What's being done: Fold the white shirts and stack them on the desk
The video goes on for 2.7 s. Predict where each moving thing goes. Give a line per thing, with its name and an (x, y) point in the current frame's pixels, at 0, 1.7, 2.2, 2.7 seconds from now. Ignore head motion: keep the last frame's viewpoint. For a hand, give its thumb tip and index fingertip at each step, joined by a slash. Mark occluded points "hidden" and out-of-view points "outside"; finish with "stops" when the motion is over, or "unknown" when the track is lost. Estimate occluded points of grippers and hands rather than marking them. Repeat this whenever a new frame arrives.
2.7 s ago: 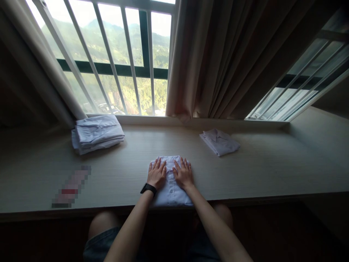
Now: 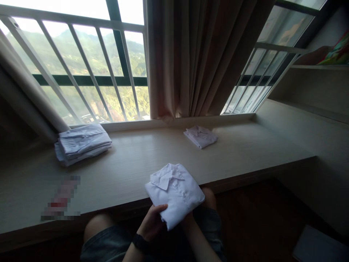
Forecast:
white collared shirt: (174, 193) (204, 131) (200, 131) (197, 136)
left hand: (167, 204)/(169, 198) (153, 179)/(153, 174) (152, 179)/(152, 174) (152, 183)/(152, 178)

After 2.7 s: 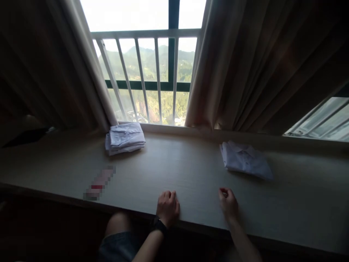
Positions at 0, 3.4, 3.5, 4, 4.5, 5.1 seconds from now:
white long-sleeved shirt: (127, 134) (207, 129) (203, 143) (196, 201) (195, 202) (197, 209)
left hand: (176, 200)/(176, 194) outside (105, 60)/(100, 46) (147, 234)/(158, 234) (137, 256)/(153, 251) (163, 233)/(179, 222)
right hand: (220, 189)/(221, 189) outside (335, 141)/(346, 139) (238, 246)/(232, 234) (192, 211)/(188, 207) (236, 255)/(227, 248)

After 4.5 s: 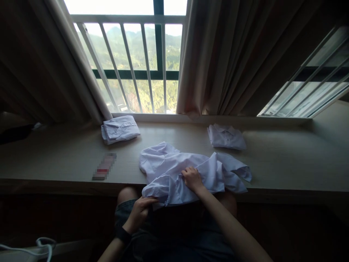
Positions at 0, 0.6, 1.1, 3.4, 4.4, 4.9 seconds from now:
white long-sleeved shirt: (188, 173) (189, 175) (191, 178) (184, 68) (171, 157) (171, 159)
left hand: (147, 208)/(158, 203) (164, 192)/(176, 183) (160, 187)/(164, 185) (119, 50)/(119, 50) (134, 180)/(135, 175) (134, 173)/(131, 168)
right hand: (185, 176)/(182, 174) (214, 189)/(209, 188) (237, 187)/(236, 184) (284, 21)/(282, 24) (210, 188)/(208, 188) (210, 194)/(209, 195)

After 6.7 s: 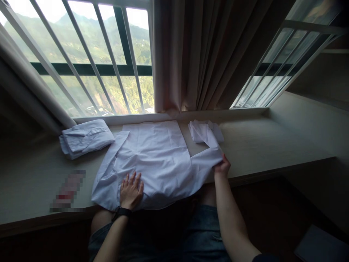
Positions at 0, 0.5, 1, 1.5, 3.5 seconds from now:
right hand: (223, 156)/(220, 153) (237, 152)/(238, 148) (253, 166)/(249, 166) (260, 166)/(258, 162) (296, 154)/(303, 146)

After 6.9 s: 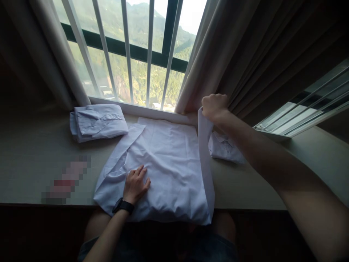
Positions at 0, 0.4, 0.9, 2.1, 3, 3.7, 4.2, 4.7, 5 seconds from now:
white long-sleeved shirt: (164, 170) (157, 167) (155, 168) (164, 172) (162, 173) (160, 168) (159, 169) (157, 169) (155, 167)
left hand: (148, 178)/(148, 170) (149, 177)/(149, 169) (148, 178)/(149, 169) (185, 184)/(182, 179) (178, 178)/(176, 170) (176, 179)/(173, 168) (179, 183)/(178, 173) (177, 184)/(181, 176) (176, 186)/(181, 176)

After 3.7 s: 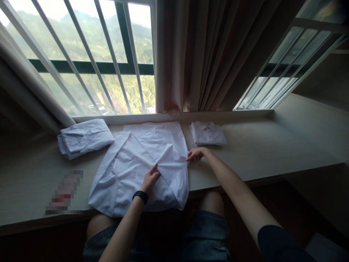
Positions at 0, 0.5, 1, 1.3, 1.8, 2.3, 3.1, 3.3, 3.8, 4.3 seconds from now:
left hand: (160, 173)/(158, 164) (162, 175)/(161, 167) (162, 177)/(164, 169) (162, 178)/(164, 169) (162, 179)/(165, 170) (161, 178)/(166, 173) (167, 184)/(171, 183) (159, 166)/(157, 159) (153, 145)/(151, 146) unknown
right hand: (186, 162)/(190, 161) (179, 146)/(181, 145) unknown

